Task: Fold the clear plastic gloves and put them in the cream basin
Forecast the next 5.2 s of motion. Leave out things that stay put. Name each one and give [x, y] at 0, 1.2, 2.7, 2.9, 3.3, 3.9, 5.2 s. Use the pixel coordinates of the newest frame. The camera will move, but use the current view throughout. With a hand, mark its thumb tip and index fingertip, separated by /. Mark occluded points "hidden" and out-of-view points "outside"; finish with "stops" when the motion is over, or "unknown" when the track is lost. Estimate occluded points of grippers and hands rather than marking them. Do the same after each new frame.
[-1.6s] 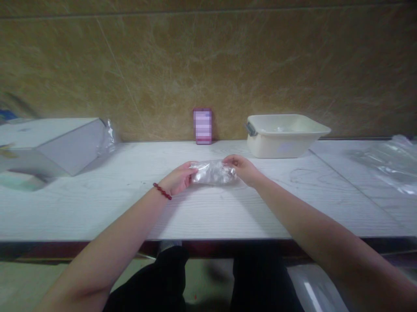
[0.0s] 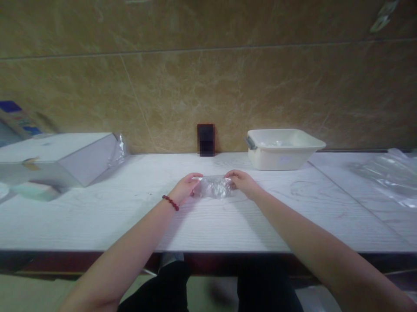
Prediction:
right hand: [230, 179]/[226, 177] [225, 152]/[217, 138] [231, 161]/[227, 156] [229, 171]/[226, 169] [222, 181]/[221, 175] [221, 184]/[218, 181] [224, 174]/[221, 173]

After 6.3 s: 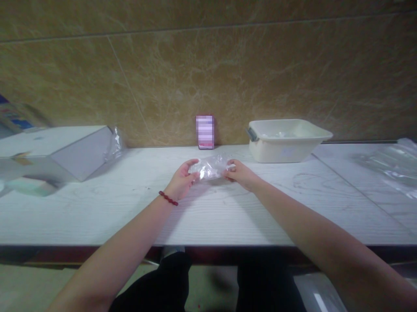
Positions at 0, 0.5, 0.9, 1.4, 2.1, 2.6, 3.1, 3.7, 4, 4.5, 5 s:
clear plastic glove: [211, 168] [210, 170] [213, 177] [213, 183] [216, 182] [218, 182] [214, 180] [219, 178] [210, 182] stops
left hand: [202, 174]/[199, 162] [203, 178]/[198, 163] [202, 182]/[201, 171] [198, 179]/[200, 176] [208, 190]/[209, 178] [206, 190]/[209, 177] [204, 191]/[208, 181] [205, 190]/[208, 178] [206, 190]/[206, 176] [205, 191]/[204, 177] [203, 184]/[201, 173]
right hand: [223, 173]/[224, 165] [223, 172]/[224, 174] [226, 176]/[230, 182] [226, 181]/[231, 188] [228, 184]/[232, 187] [231, 181]/[235, 185] [203, 180]/[198, 172] [204, 183]/[200, 171] [208, 183]/[207, 173] [215, 185]/[216, 172] [221, 183]/[220, 171]

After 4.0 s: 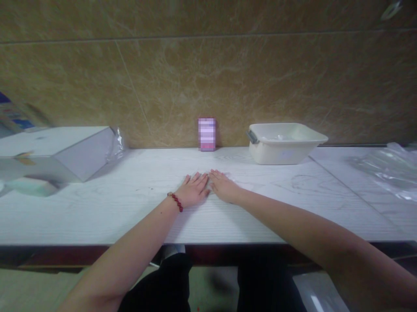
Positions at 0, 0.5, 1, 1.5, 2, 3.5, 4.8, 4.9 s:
clear plastic glove: [212, 183] [212, 183] [214, 183] [222, 184] hidden [208, 184] [213, 184] [213, 184]
left hand: [209, 190]/[209, 177] [208, 191]/[207, 177] [206, 185]/[203, 174] [222, 187]/[222, 177] unknown
right hand: [211, 184]/[209, 174] [218, 185]/[218, 173] [224, 183]/[222, 172] [226, 183]/[222, 173] unknown

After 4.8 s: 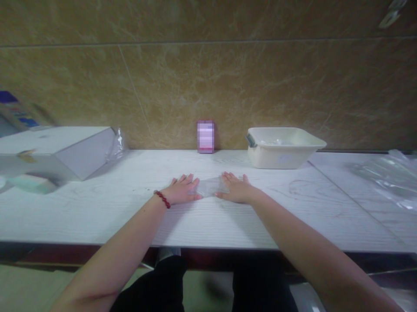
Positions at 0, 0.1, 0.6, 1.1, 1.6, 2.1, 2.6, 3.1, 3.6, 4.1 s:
clear plastic glove: [209, 186] [209, 186] [208, 186] [209, 185] [206, 183] [208, 176] [214, 183] [211, 178] [211, 175] [214, 175]
left hand: [200, 197]/[199, 180] [199, 193]/[199, 181] [193, 180]/[192, 182] [195, 182]/[193, 184] [197, 172]/[195, 175] [193, 167]/[191, 169] [205, 179]/[206, 175] [211, 187]/[215, 179] [209, 181]/[214, 177] [210, 179]/[216, 177]

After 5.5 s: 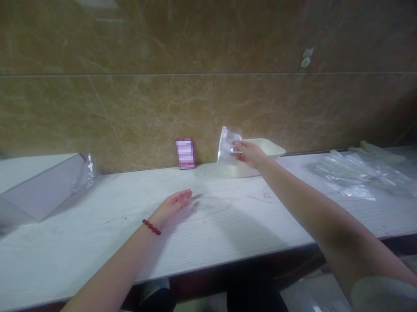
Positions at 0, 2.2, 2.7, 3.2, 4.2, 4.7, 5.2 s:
clear plastic glove: [228, 146] hidden hidden hidden [245, 153] [245, 153] hidden

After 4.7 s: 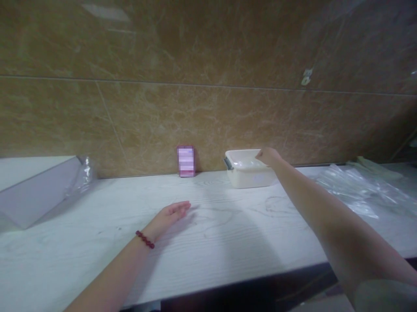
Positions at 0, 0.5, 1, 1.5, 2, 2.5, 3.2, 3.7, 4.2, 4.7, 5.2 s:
clear plastic glove: [83, 178] [83, 178] [83, 178] [83, 178] [83, 178] [83, 178] [87, 175] [124, 180] [158, 188] [187, 195] [192, 195]
left hand: [186, 209]/[189, 203] [180, 205]/[183, 200] [181, 206]/[184, 200] [166, 199]/[168, 193] [98, 206]/[100, 198] [84, 206]/[83, 198] [97, 189]/[94, 185] [121, 190]/[122, 187] [143, 198]/[147, 195] [173, 203]/[172, 199] [178, 202]/[180, 195]
right hand: [258, 157]/[259, 160] [245, 157]/[244, 157] [201, 195]/[201, 197] [205, 196]/[203, 201] [204, 198]/[203, 204] [200, 200]/[199, 206] [199, 200]/[199, 208] [201, 197]/[200, 205] [203, 197]/[202, 200] [202, 199]/[202, 190] [209, 196]/[209, 196]

